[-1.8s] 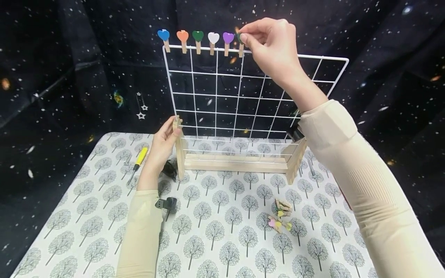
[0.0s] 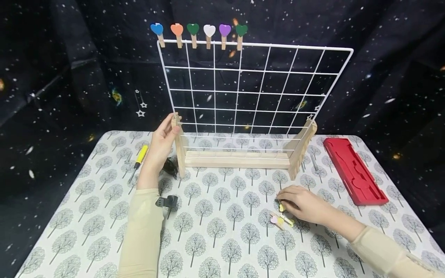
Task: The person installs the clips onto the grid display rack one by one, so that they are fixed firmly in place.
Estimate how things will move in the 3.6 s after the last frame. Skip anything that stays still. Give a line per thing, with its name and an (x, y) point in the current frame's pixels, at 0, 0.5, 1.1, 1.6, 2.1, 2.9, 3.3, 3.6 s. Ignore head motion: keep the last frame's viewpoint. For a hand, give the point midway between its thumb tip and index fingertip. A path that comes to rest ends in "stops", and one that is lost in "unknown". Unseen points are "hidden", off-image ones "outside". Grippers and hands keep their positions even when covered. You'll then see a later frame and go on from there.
teal heart clip: hidden hidden (280, 178) (274, 94) (263, 28) (256, 34) stops
right hand: (275, 200) (274, 201) (273, 178) (268, 95) (259, 29) (252, 34) stops

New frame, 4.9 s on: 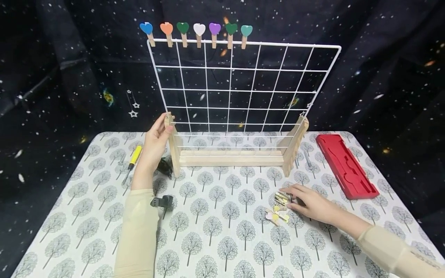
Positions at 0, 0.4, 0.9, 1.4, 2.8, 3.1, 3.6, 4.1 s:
yellow heart clip: (282, 198) (282, 197) (285, 200) (292, 176) (264, 24) (259, 32) (259, 36) (259, 36)
right hand: (280, 197) (278, 196) (282, 196) (286, 174) (262, 20) (257, 28) stops

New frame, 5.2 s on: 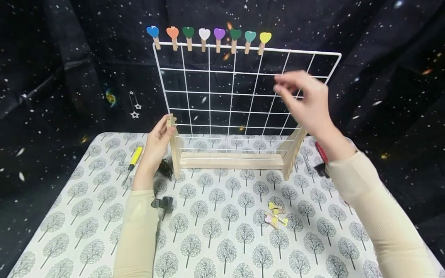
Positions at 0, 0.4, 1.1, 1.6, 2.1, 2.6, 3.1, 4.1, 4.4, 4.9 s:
yellow heart clip: (274, 206) (274, 206) (273, 204) (273, 206) (274, 190) (284, 117) (284, 42) (280, 38) (279, 42) (280, 42)
right hand: (272, 87) (268, 176) (268, 202) (267, 203) (267, 188) (277, 119) (279, 41) (278, 36) stops

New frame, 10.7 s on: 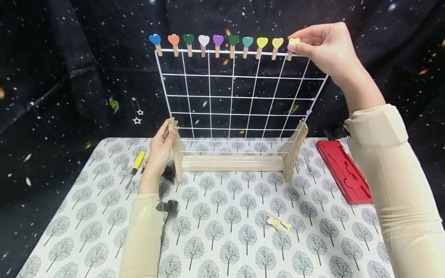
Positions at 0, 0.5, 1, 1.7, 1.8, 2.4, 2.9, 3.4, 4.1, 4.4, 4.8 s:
yellow heart clip: (286, 225) (286, 225) (286, 225) (286, 225) (286, 225) (286, 219) (286, 213) (288, 166) (320, 48) (320, 28) (314, 39)
right hand: (286, 46) (293, 40) (286, 131) (280, 221) (279, 222) (280, 219) (285, 210) (282, 165) (319, 49) (318, 28) (310, 36)

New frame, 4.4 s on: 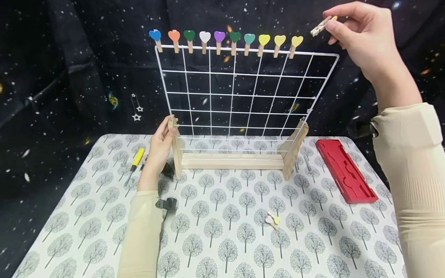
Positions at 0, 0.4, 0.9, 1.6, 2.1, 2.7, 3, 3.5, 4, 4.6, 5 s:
yellow heart clip: (323, 25) (316, 37) (310, 43) (307, 47) (306, 48) (309, 45) stops
yellow heart clip: (276, 219) (276, 219) (276, 219) (276, 219) (276, 219) (276, 219) (276, 219) (276, 219) (275, 217) (278, 208) (299, 145)
right hand: (321, 25) (313, 34) (308, 33) (303, 40) (302, 41) (308, 87) (286, 153) (275, 212) (270, 217) (275, 205) (294, 145)

